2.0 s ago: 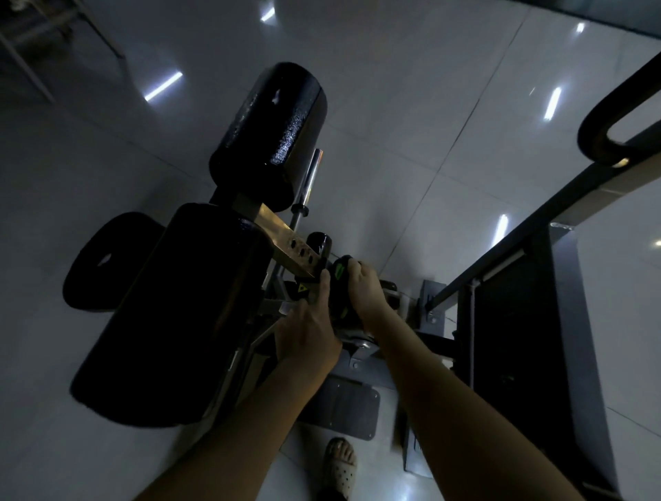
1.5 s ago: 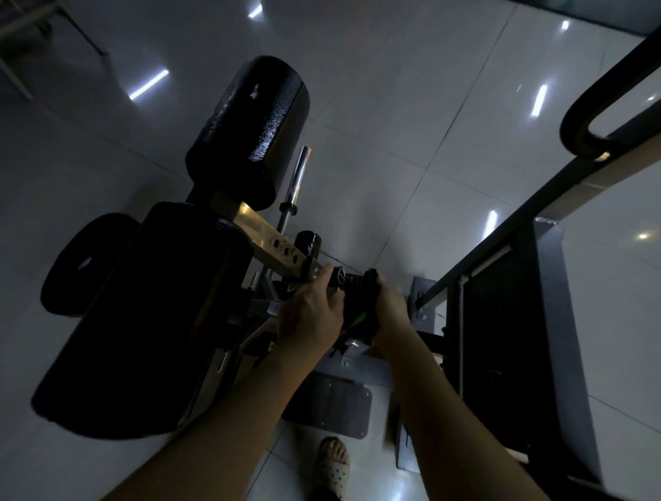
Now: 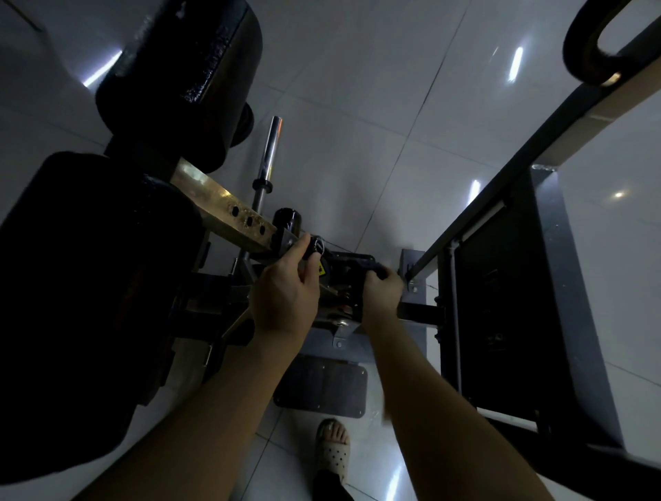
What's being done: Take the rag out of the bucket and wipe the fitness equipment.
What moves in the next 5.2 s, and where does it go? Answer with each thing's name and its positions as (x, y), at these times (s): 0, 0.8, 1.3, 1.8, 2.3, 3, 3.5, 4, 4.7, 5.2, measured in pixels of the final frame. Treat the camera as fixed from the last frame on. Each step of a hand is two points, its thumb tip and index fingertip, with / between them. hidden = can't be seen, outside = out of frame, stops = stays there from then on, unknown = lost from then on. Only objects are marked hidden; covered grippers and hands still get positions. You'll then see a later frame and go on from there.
dark gray and green rag: (367, 281) (365, 283) (372, 287) (361, 323) (339, 308) (340, 310) (336, 311) (373, 309) outside outside
left hand: (314, 251)/(301, 229) (314, 253)/(301, 231) (315, 252)/(301, 230) (313, 253)/(301, 230) (314, 253)/(302, 230) (314, 254)/(302, 231) (314, 253)/(302, 229) (321, 265)/(301, 226) outside outside
right hand: (370, 275)/(372, 267) (364, 265)/(359, 276) (377, 278)/(380, 273) (377, 318)/(368, 313) (345, 295)/(346, 298) (339, 299)/(346, 300) (340, 298)/(346, 299) (372, 297)/(370, 289) outside outside

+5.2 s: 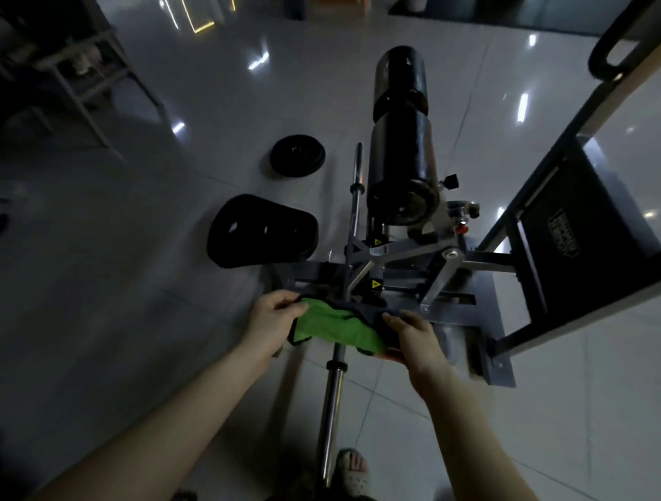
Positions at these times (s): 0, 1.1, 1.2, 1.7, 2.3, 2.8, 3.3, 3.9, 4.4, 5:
dark gray and green rag: (339, 325) (241, 275) (245, 278) (290, 236) (274, 245) (239, 250) (251, 252) (236, 252) (233, 254) (265, 257)
left hand: (304, 306)/(306, 300) (234, 256)/(246, 254) (232, 257)/(245, 257) (214, 243)/(215, 240) (222, 246)/(218, 241) (216, 246)/(221, 240) (216, 259)/(215, 237) (217, 266)/(216, 239) stops
right hand: (384, 317)/(381, 316) (245, 269)/(252, 267) (254, 273)/(257, 270) (287, 241)/(287, 236) (266, 251)/(274, 243) (236, 259)/(240, 249) (242, 258)/(250, 251) (233, 262)/(238, 253) (228, 260)/(233, 249) (263, 265)/(266, 256)

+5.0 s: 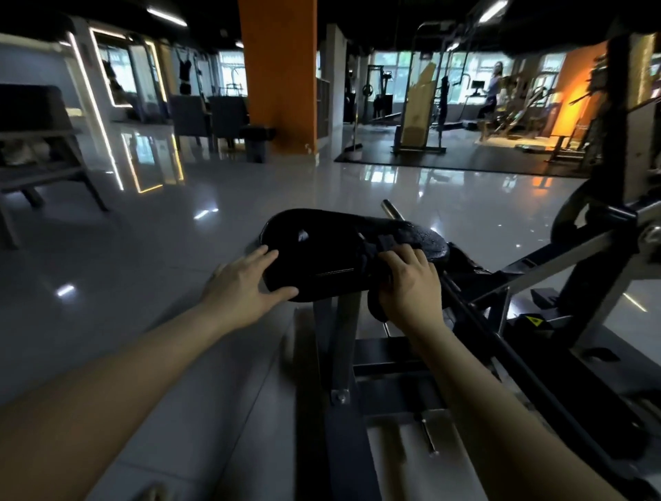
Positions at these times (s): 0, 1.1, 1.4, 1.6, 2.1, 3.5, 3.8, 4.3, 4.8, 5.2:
dark gray and green rag: (385, 263) (312, 278) (351, 275) (397, 267) (419, 265) (425, 256) (428, 255) (432, 260) (431, 246) (434, 252)
left hand: (295, 287)/(275, 245) (276, 254)/(282, 250) (284, 253)/(279, 247) (292, 256)/(286, 247) (340, 272)/(338, 251) (343, 277)/(343, 264) (344, 276)/(343, 264) (353, 279)/(345, 268) (418, 271)/(412, 254) (416, 271)/(413, 256)
right hand: (386, 278)/(386, 263) (310, 274)/(318, 269) (357, 270)/(357, 264) (402, 258)/(407, 258) (433, 256)/(435, 253) (428, 250)/(454, 251) (433, 249)/(463, 253) (435, 247)/(439, 251) (438, 242)/(434, 241) (438, 258)/(447, 244)

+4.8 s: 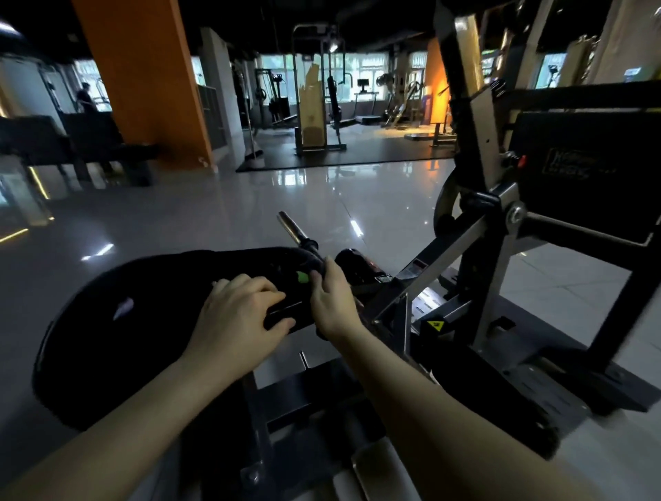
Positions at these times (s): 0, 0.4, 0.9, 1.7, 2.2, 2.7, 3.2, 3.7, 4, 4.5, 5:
dark gray and green rag: (308, 277) (310, 287) (305, 273) (304, 265) (301, 270) (303, 264) (301, 265) (304, 271) (312, 288) (274, 340) (248, 358)
left hand: (291, 319)/(282, 297) (290, 318)/(283, 299) (297, 313)/(285, 298) (297, 312)/(287, 296) (291, 317)/(286, 296) (292, 318)/(287, 297) (294, 318)/(287, 298) (292, 317)/(286, 298) (281, 318)/(278, 301) (219, 348)/(226, 332) (150, 374)/(159, 355)
right hand: (314, 272)/(311, 270) (313, 296)/(326, 271) (306, 267)/(302, 263) (308, 256)/(314, 243) (303, 252)/(292, 256) (311, 260)/(310, 264) (306, 259)/(299, 246) (311, 264)/(304, 254) (316, 310)/(315, 269) (271, 323)/(282, 297) (259, 335)/(252, 324)

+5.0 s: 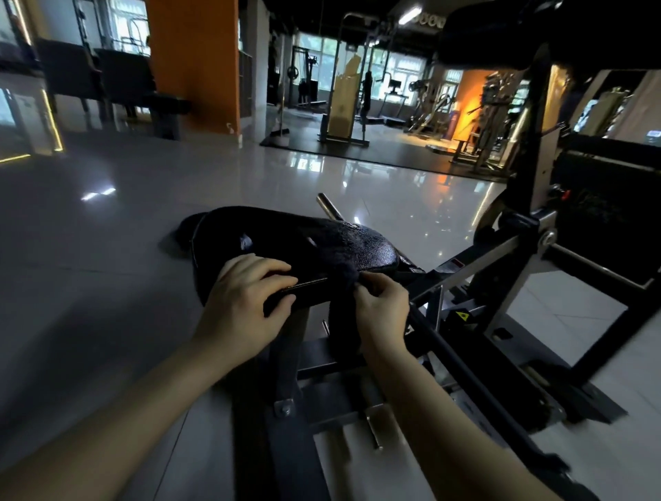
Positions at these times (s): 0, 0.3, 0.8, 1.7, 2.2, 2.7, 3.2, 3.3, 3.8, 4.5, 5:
dark gray and green rag: (345, 300) (301, 317) (257, 331) (208, 301) (193, 245) (194, 253) (184, 260) (187, 256) (202, 225) (213, 213) (189, 233)
left hand: (288, 292)/(290, 281) (239, 303)/(243, 282) (255, 327)/(260, 283) (224, 319)/(213, 279) (195, 231)/(200, 245) (209, 241)/(206, 235) (193, 257)/(187, 237) (196, 244)/(189, 226) (205, 218)/(206, 210) (212, 207)/(214, 207) (200, 234)/(207, 217)
right hand: (357, 284)/(351, 275) (321, 287)/(319, 285) (298, 294)/(276, 299) (287, 256)/(271, 256) (258, 279)/(262, 286) (262, 262)/(264, 273) (254, 264)/(257, 276) (251, 263)/(253, 275) (240, 276)/(245, 290) (242, 277)/(240, 287) (214, 276)/(240, 278)

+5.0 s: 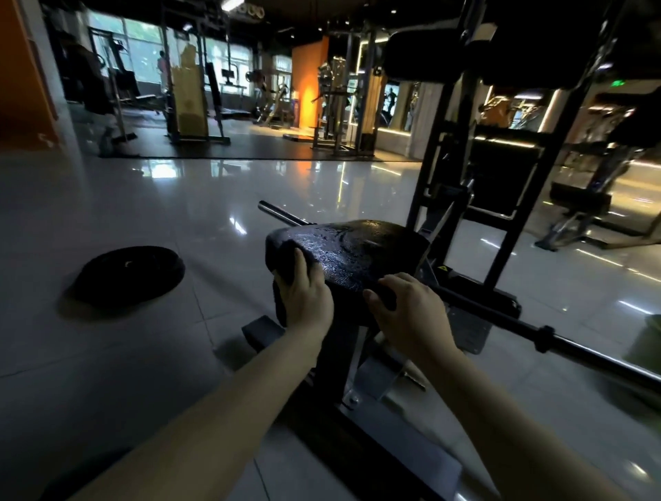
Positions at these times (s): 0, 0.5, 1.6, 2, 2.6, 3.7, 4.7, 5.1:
dark gray and green rag: (289, 267) (296, 261) (333, 264) (298, 262) (319, 269) (348, 279) (301, 279) (275, 260)
left hand: (314, 262)/(295, 246) (311, 269)/(308, 247) (314, 272)/(330, 261) (291, 258)/(309, 234) (269, 252)/(285, 249) (248, 256)/(281, 255) (270, 254)/(281, 249) (268, 245)/(278, 232)
right hand: (367, 292)/(376, 287) (362, 311)/(381, 274) (371, 266)/(371, 253) (286, 276)/(305, 245) (334, 274)/(340, 274) (346, 273)/(351, 277) (308, 272)/(308, 277) (277, 255)/(279, 256)

